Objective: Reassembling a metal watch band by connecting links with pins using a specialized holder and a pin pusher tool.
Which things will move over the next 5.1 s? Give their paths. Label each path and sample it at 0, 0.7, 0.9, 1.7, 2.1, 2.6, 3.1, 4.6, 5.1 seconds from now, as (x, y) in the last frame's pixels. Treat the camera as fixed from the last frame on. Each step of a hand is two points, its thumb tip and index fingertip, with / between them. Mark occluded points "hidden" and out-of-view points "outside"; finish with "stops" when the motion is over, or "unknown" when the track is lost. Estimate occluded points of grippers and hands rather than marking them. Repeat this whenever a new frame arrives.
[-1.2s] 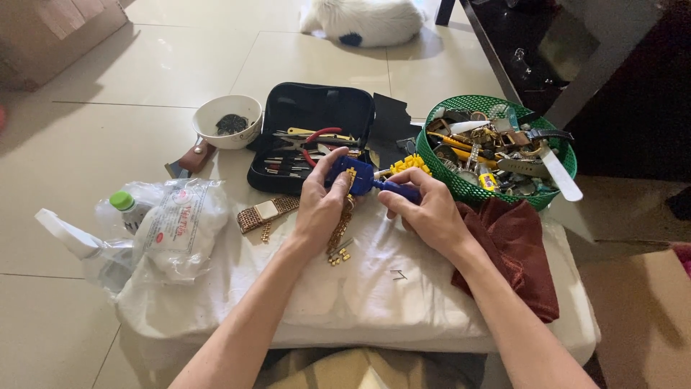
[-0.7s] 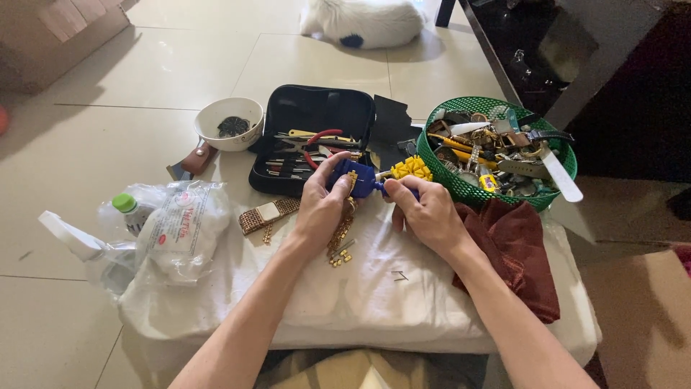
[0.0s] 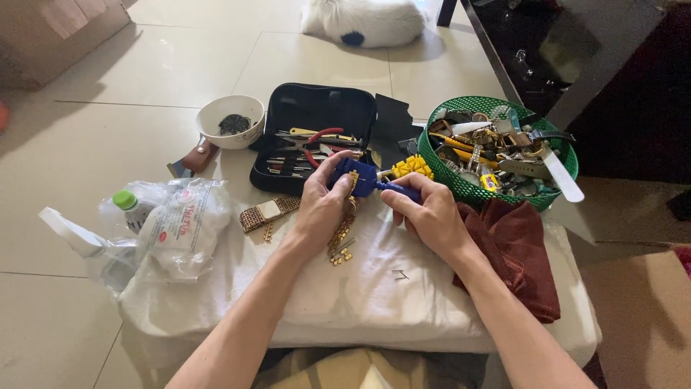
right hand: (388, 194)/(387, 189) (387, 183)/(384, 204) (389, 180)/(389, 212) (389, 174)/(389, 218) (390, 173)/(386, 206) (381, 193)/(382, 201) (382, 188)/(385, 209) (395, 179)/(387, 200) (389, 185)/(388, 194)

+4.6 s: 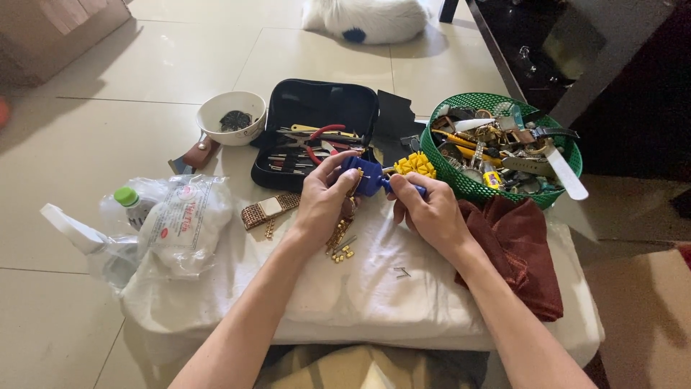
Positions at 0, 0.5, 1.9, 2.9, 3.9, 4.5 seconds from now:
left hand: (358, 175)/(358, 151) (357, 174)/(357, 156) (358, 203)/(369, 174) (366, 185)/(373, 174) stops
right hand: (397, 175)/(389, 197) (392, 181)/(391, 191) (395, 182)/(396, 184) (398, 180)/(398, 180) stops

